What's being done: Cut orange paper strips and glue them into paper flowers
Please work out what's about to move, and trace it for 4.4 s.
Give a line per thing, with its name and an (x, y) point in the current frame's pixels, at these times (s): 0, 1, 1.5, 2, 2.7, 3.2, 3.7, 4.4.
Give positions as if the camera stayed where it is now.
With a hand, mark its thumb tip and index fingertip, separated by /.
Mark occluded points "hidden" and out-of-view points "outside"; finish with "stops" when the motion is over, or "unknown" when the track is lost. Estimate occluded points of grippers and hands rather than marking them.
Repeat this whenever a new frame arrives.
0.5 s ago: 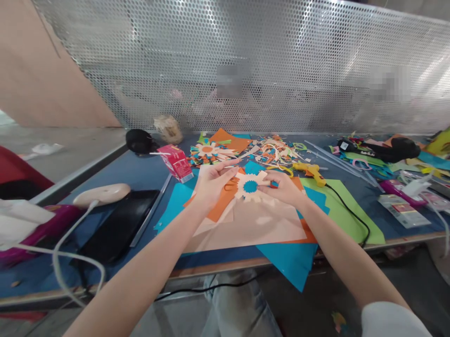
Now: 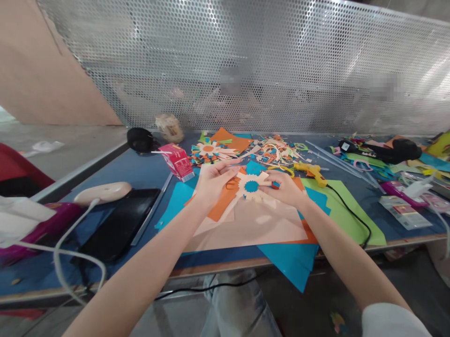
peach paper flower with blue center: (251, 186) (265, 172) (257, 172) (257, 173) (258, 173) (258, 174) (263, 169) (255, 189)
right hand: (259, 187)/(270, 191) (272, 174)/(262, 170) (267, 178)/(260, 173) (268, 177)/(261, 174) (267, 177)/(262, 172) (267, 177)/(261, 172) (270, 173)/(274, 179) (262, 190)/(270, 189)

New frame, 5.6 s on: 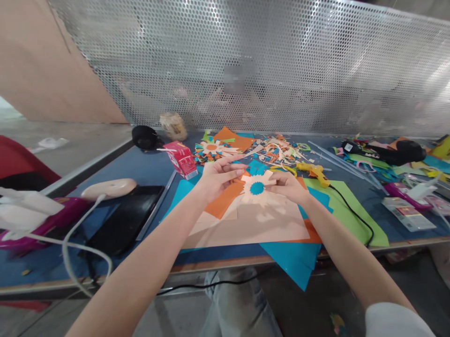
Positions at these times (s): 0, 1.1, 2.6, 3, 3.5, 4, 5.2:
peach paper flower with blue center: (257, 188) (264, 172) (260, 175) (258, 175) (245, 157) (240, 154) (236, 155)
yellow hot glue gun: (313, 169) (313, 169) (313, 169) (313, 169) (311, 169) (321, 158) (268, 157)
left hand: (244, 172)/(243, 157) (231, 155)/(236, 158) (248, 180)/(249, 175) (248, 176)/(247, 168) (239, 165)/(235, 163) (237, 164)/(230, 164) (235, 164)/(228, 169)
right hand: (263, 190)/(271, 190) (275, 175)/(267, 174) (271, 179)/(260, 176) (270, 179)/(259, 174) (303, 176)/(319, 173) (311, 165)/(331, 161) (276, 171)/(280, 155)

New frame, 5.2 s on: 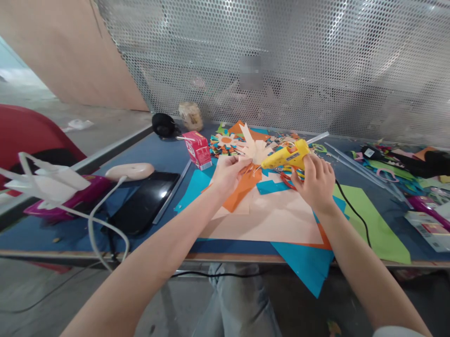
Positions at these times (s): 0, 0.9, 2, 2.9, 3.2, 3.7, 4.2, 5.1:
peach paper flower with blue center: (255, 151) (253, 151) (251, 149) (277, 188) (273, 194) stops
yellow hot glue gun: (288, 155) (287, 155) (323, 144) (317, 145) (300, 151) (295, 154) (290, 165) (283, 171)
left hand: (253, 160)/(244, 164) (251, 159)/(243, 164) (249, 157)/(242, 160) (271, 185)/(271, 176) (266, 174)/(264, 167) (262, 169)/(261, 166) (260, 162)/(260, 161) (263, 165)/(264, 166)
right hand: (294, 170)/(301, 155) (298, 169)/(299, 155) (312, 157)/(323, 154) (306, 160)/(324, 150) (296, 168)/(310, 152) (294, 169)/(305, 153) (293, 176)/(299, 160) (288, 179)/(290, 167)

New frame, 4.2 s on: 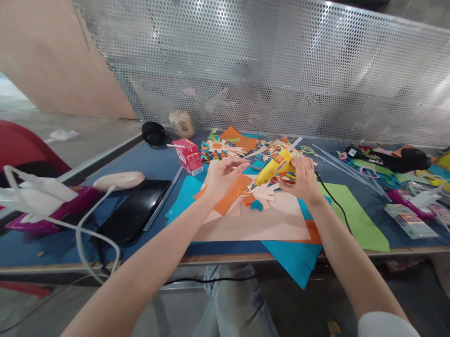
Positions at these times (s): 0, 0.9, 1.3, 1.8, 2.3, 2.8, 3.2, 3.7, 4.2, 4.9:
yellow hot glue gun: (276, 167) (270, 172) (266, 175) (270, 171) (314, 149) (330, 164) (328, 154) (324, 153) (326, 158) (322, 172)
left hand: (247, 165)/(247, 164) (250, 167)/(252, 168) (254, 171)/(256, 169) (249, 164)/(248, 163) (244, 161)/(244, 160) (289, 122)/(288, 121) (294, 146)/(292, 144) (314, 160)/(311, 154) (295, 147)/(295, 148) unknown
right hand: (280, 176)/(284, 161) (276, 180)/(277, 169) (272, 181)/(274, 171) (277, 178)/(278, 165) (306, 161)/(320, 153) (324, 170)/(338, 169) (323, 161)/(331, 164) (320, 159)/(323, 164) (319, 162)/(328, 166) (321, 176)/(333, 175)

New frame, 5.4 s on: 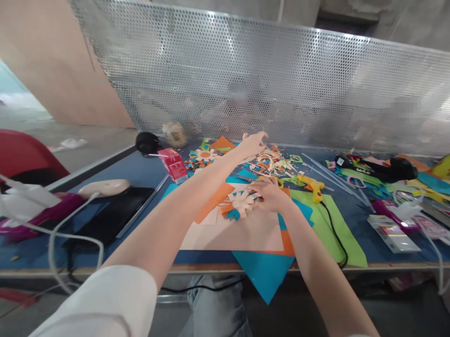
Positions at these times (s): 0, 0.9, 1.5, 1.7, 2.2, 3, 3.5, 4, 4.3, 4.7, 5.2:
peach paper flower with blue center: (241, 203) (237, 193) (240, 180) (240, 180) (240, 182) (254, 168) (246, 180) (244, 181) (245, 182) (249, 181) (259, 170)
left hand: (264, 148)/(266, 144) (219, 167)/(226, 166) (231, 178)/(233, 165) (231, 179)/(232, 166) (224, 170)/(222, 160) (213, 162)/(216, 161) (228, 179)/(231, 173) (230, 183)/(233, 170) (230, 180)/(232, 173) (222, 181)/(229, 171) (212, 172)/(217, 164)
right hand: (257, 200)/(245, 192) (248, 188)/(245, 192) (251, 174)/(256, 187) (250, 176)/(255, 184) (244, 187)/(253, 182) (261, 175)/(265, 175) (255, 186)/(249, 188) (252, 190)/(245, 191) (251, 189)/(244, 191) (255, 186)/(248, 185) (261, 173)/(267, 175)

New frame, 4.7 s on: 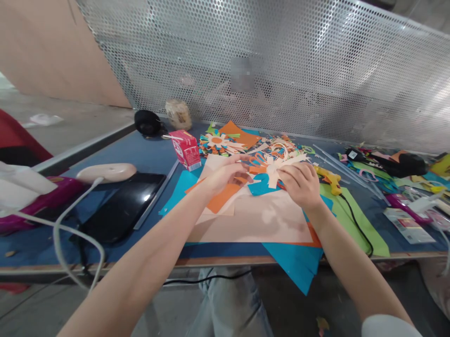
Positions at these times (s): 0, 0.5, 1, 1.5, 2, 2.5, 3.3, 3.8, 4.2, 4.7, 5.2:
peach paper flower with blue center: (277, 171) (285, 160) (269, 173) (273, 170) (260, 194) stops
left hand: (247, 171)/(252, 160) (237, 160)/(241, 151) (246, 157)/(244, 149) (241, 150)/(243, 146) (247, 157)/(245, 144) (252, 165)/(249, 149) (256, 173)/(253, 162) (260, 170)/(261, 170) (257, 168)/(266, 169) (259, 179)/(265, 168) (259, 179)/(262, 170)
right hand: (283, 177)/(276, 176) (288, 164)/(292, 166) (274, 177)/(282, 177) (278, 173)/(284, 174) (271, 184)/(265, 173) (256, 168)/(250, 166) (262, 174)/(257, 174) (264, 169)/(258, 168) (271, 166)/(266, 169) (280, 163)/(276, 163) (276, 161)/(272, 154)

